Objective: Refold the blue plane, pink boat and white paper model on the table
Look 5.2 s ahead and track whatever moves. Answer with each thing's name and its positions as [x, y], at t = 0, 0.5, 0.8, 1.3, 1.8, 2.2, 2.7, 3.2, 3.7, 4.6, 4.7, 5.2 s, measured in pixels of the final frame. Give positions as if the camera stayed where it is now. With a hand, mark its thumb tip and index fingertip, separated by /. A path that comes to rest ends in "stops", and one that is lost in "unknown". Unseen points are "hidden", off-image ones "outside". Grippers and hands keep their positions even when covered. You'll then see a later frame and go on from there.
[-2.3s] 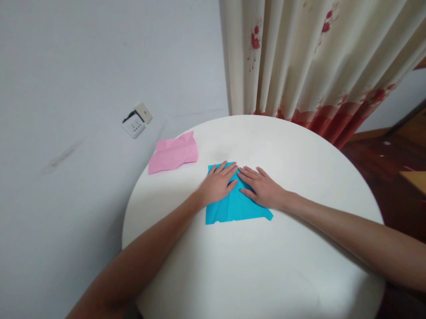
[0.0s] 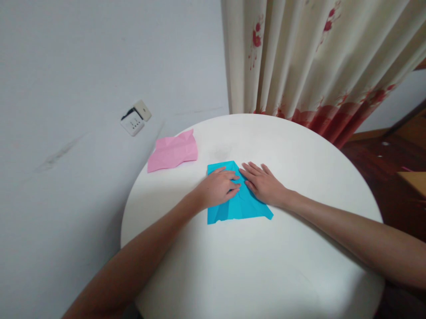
left hand: [239, 190]/[239, 192] [238, 195]/[240, 191] [237, 196]/[241, 193] [238, 186]/[239, 176] [238, 183]/[240, 168] stops

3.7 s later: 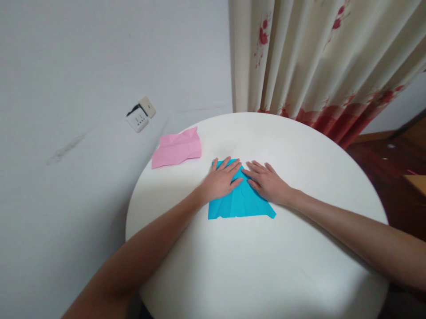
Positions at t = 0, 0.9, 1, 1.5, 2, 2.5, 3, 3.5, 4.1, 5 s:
left hand: [242, 180]/[244, 165] [244, 183]/[242, 164] [244, 181]/[243, 163] [223, 167]/[220, 158] [217, 165]/[215, 165] [237, 183]/[238, 178] [235, 183]/[242, 180] [237, 187]/[242, 184] [237, 178]/[240, 165] [237, 179]/[242, 167]

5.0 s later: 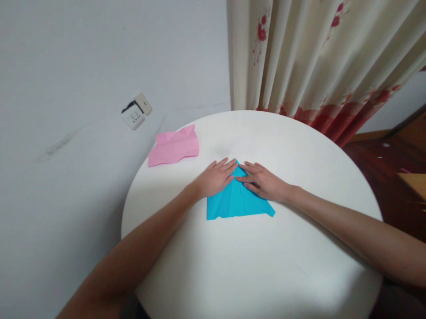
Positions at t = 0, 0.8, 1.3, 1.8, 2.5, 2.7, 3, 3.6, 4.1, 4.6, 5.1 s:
right hand: [246, 185]/[233, 179] [246, 185]/[234, 179] [246, 185]/[234, 178] [246, 185]/[234, 178] [245, 185]/[234, 178] [245, 185]/[234, 176] [244, 185]/[235, 173] [244, 185]/[235, 173] [244, 184]/[236, 172] [242, 185]/[237, 168] [243, 185]/[237, 167]

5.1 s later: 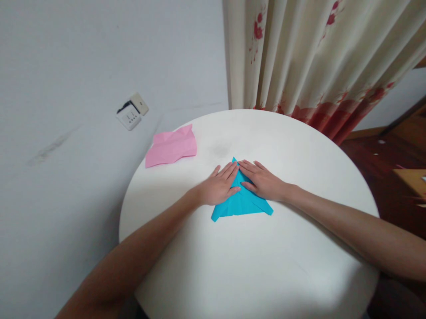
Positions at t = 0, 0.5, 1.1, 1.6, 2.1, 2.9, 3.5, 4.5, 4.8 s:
blue paper plane: [238, 193] [238, 193] [238, 193] [238, 194] [242, 192] [247, 190] [250, 192] stops
left hand: [241, 189]/[239, 168] [236, 181]/[235, 161] [238, 194]/[240, 166] [237, 202]/[240, 173] [240, 201]/[244, 178] [240, 191]/[248, 181] [242, 194]/[252, 184] stops
right hand: [242, 185]/[235, 166] [242, 185]/[236, 167] [241, 185]/[236, 166] [242, 185]/[235, 167] [245, 184]/[238, 165] [249, 181]/[241, 166] [261, 151]/[257, 153] [260, 154]/[254, 157] [255, 159]/[253, 160]

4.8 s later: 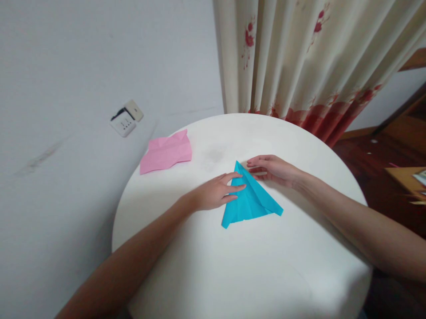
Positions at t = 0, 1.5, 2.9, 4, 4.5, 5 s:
blue paper plane: [246, 196] [247, 181] [245, 171] [248, 168] stops
left hand: [238, 198]/[250, 189] [243, 186]/[242, 186] [238, 187]/[240, 171] [238, 187]/[237, 169] unknown
right hand: [249, 163]/[248, 164] [256, 183]/[251, 187] [242, 176]/[250, 158] [236, 181]/[234, 166] [255, 159]/[260, 150] [239, 178]/[236, 164]

